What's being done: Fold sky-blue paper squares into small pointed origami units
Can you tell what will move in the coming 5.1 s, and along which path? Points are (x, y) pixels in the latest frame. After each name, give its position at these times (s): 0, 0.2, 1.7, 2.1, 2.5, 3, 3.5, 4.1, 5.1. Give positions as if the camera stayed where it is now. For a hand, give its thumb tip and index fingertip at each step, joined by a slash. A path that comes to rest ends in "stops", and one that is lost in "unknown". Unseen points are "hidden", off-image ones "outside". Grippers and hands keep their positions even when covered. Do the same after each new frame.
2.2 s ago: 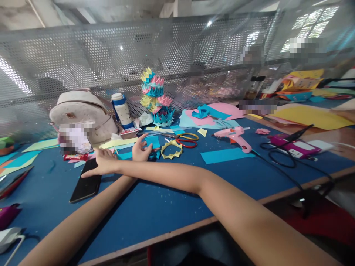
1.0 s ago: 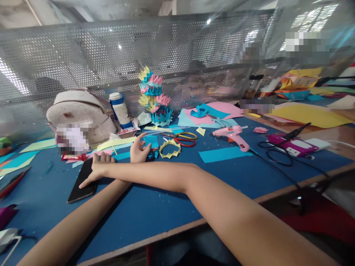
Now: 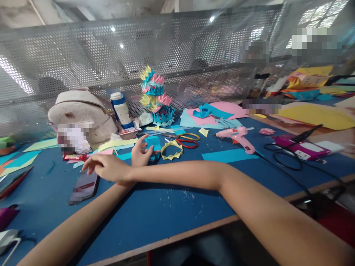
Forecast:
sky-blue paper square: (153, 143) (153, 144) (169, 165) (169, 165) (167, 161) (173, 167) (176, 176) (173, 178) (173, 178)
left hand: (152, 141)/(151, 137) (152, 144)/(151, 140) (166, 161)/(166, 157) (166, 160)/(166, 156) (167, 161)/(165, 151) (173, 168)/(170, 155) (175, 189)/(176, 182) (169, 185)/(171, 183) (168, 187)/(175, 182)
right hand: (100, 167)/(85, 169) (130, 189)/(121, 199) unknown

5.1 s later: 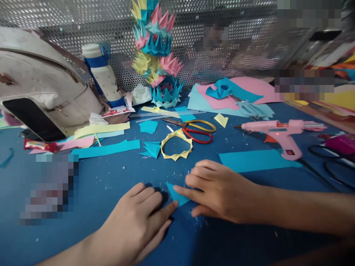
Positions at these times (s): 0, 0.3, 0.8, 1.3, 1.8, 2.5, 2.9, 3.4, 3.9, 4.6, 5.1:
sky-blue paper square: (177, 195) (179, 196) (176, 194) (174, 199) (174, 198) (174, 199) (172, 199) (172, 202) (172, 203) (169, 200) (166, 202)
left hand: (170, 216)/(180, 202) (170, 216)/(180, 205) (170, 212)/(177, 200) (166, 194)/(170, 196) (163, 184)/(170, 189) (165, 201)/(175, 196) (161, 187)/(168, 193) (163, 204)/(171, 203) (165, 204)/(170, 202) (156, 223)/(174, 213) (150, 219)/(175, 212)
right hand: (188, 213)/(176, 190) (202, 220)/(196, 201) (177, 193)/(181, 188) (180, 195)/(187, 193) (179, 192)/(173, 188) (184, 197)/(177, 197) (180, 191)/(174, 191) (185, 205)/(174, 204) (185, 206)/(175, 205) (181, 205)/(170, 196) (166, 204)/(156, 193)

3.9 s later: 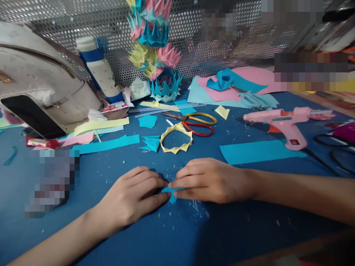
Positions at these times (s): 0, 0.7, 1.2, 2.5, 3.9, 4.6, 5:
sky-blue paper square: (172, 194) (170, 192) (167, 194) (173, 184) (175, 193) (174, 182) (180, 191)
left hand: (165, 195)/(171, 194) (156, 214)/(174, 205) (150, 210)/(176, 204) (164, 176)/(162, 180) (160, 197)/(172, 195) (165, 185)/(165, 174) (174, 205)/(179, 203)
right hand: (185, 197)/(175, 197) (182, 196)/(171, 188) (167, 196)/(156, 185) (180, 180)/(196, 182) (186, 193)/(179, 188) (176, 178)/(186, 176) (177, 184)/(189, 183)

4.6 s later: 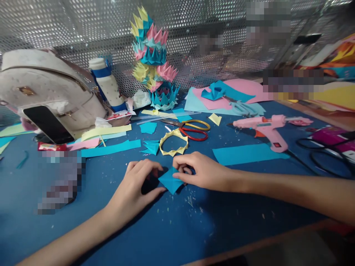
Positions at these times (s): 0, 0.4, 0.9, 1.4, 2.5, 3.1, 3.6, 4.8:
sky-blue paper square: (171, 180) (176, 187) (174, 186) (174, 186) (173, 182) (175, 187) (173, 184) (170, 187)
left hand: (163, 183)/(163, 173) (170, 197)/(175, 197) (162, 191)/(169, 191) (160, 195)/(170, 192) (156, 192)/(169, 188) (163, 195)/(174, 191) (163, 200)/(179, 196) (164, 202)/(180, 194)
right hand: (173, 177)/(182, 175) (174, 182)/(185, 181) (179, 181)/(190, 181) (179, 178)/(184, 179) (176, 176)/(180, 177) (181, 183)/(187, 180) (182, 184)/(182, 187) (166, 184)/(172, 179)

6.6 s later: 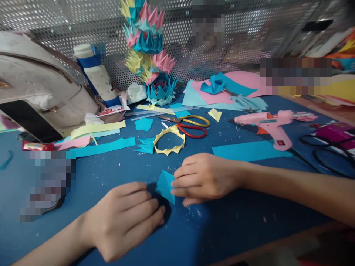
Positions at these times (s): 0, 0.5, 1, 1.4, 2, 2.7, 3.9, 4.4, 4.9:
sky-blue paper square: (165, 187) (167, 183) (166, 186) (167, 183) (167, 183) (167, 181) (172, 185) (174, 192) (176, 191)
left hand: (157, 218)/(166, 211) (147, 229)/(170, 212) (150, 232)/(167, 214) (152, 227)/(168, 208) (160, 238)/(173, 209) (162, 239)/(173, 201) (164, 236)/(177, 203) (164, 232)/(175, 204) (172, 242)/(173, 204)
right hand: (182, 205)/(174, 194) (182, 204)/(174, 193) (182, 205)/(171, 193) (183, 206)/(173, 193) (185, 202)/(176, 192) (185, 204)/(175, 194) (172, 183)/(174, 179) (172, 191)/(164, 184) (185, 188)/(186, 188)

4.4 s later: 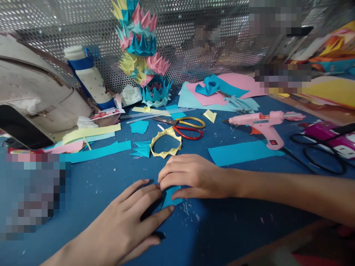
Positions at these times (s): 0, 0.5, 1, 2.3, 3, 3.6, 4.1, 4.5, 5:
sky-blue paper square: (171, 197) (173, 196) (177, 202) (176, 202) (177, 202) (180, 202) (177, 194) (173, 183) (178, 192)
left hand: (162, 240)/(173, 208) (171, 250)/(171, 209) (169, 253)/(172, 209) (169, 241)/(171, 205) (172, 245)/(173, 203) (166, 207)/(173, 203) (166, 188)/(167, 194) (165, 182)/(163, 183) (177, 211)/(182, 205)
right hand: (169, 196)/(161, 188) (183, 191)/(183, 192) (174, 195)/(175, 195) (179, 204)/(174, 200) (182, 208)/(169, 195) (179, 204)/(183, 190) (179, 191)/(179, 190) (176, 175)/(175, 178) (175, 182)/(169, 185)

